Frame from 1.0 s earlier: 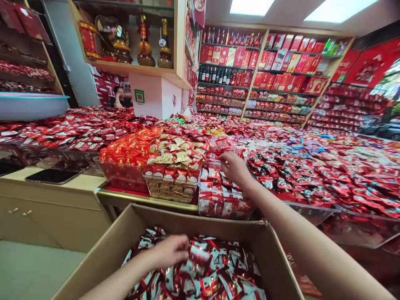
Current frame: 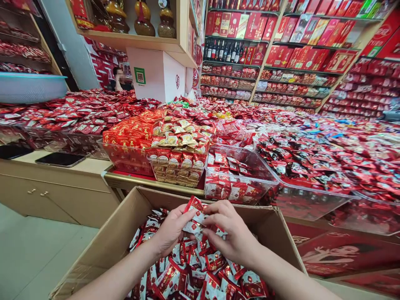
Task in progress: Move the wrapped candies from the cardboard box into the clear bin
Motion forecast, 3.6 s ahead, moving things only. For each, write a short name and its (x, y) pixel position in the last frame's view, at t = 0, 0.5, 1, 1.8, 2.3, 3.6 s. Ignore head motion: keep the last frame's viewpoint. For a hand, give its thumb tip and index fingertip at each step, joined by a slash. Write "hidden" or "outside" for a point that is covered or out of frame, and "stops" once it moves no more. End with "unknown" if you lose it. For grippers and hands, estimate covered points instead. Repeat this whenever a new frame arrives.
red and white candy packet: (193, 226) (196, 229) (189, 227) (197, 239) (197, 238) (198, 219)
left hand: (197, 209)/(202, 206) (200, 212)/(205, 211) (197, 210)/(200, 210) (200, 220)/(201, 221) (200, 225)/(200, 224) (197, 217)/(197, 209)
right hand: (208, 227)/(204, 222) (209, 214)/(212, 217) (208, 230)/(205, 227) (242, 153)/(242, 156) (242, 161)/(241, 164) (204, 229)/(202, 215)

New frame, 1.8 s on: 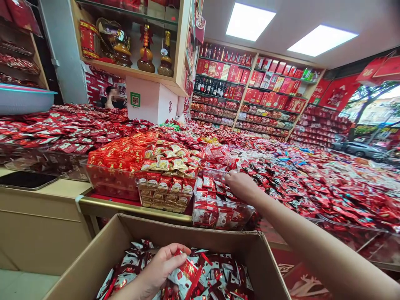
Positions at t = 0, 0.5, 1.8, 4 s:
red and white candy packet: (186, 277) (185, 276) (188, 251) hidden
left hand: (190, 252)/(190, 253) (189, 258)/(190, 258) (187, 249)/(187, 239) (158, 291)/(160, 283)
right hand: (229, 179)/(229, 182) (230, 186)/(229, 189) (194, 263)/(192, 246) (204, 188)/(204, 189)

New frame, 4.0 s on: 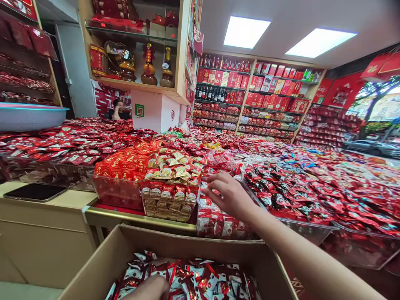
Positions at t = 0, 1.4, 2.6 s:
red and white candy packet: hidden (196, 264) (199, 295)
left hand: outside (192, 267)/(196, 264) (196, 286)/(199, 283)
right hand: (206, 197)/(207, 198) (205, 264)/(206, 256) (206, 285)/(202, 274)

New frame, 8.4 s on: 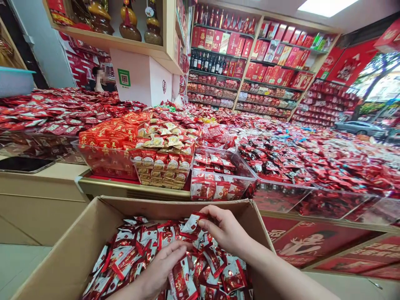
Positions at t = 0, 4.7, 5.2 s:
right hand: (203, 221)/(198, 220) (221, 175)/(216, 175) (222, 176)/(220, 174)

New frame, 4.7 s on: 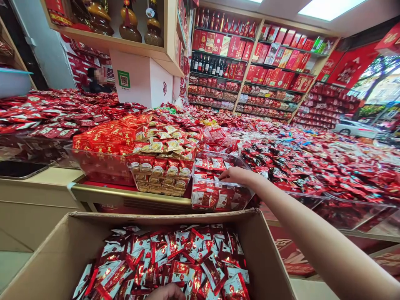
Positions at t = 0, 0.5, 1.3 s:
red and white candy packet: hidden (179, 275) (171, 272)
right hand: (224, 181)/(218, 181) (225, 183)/(222, 180) (175, 275)/(176, 253)

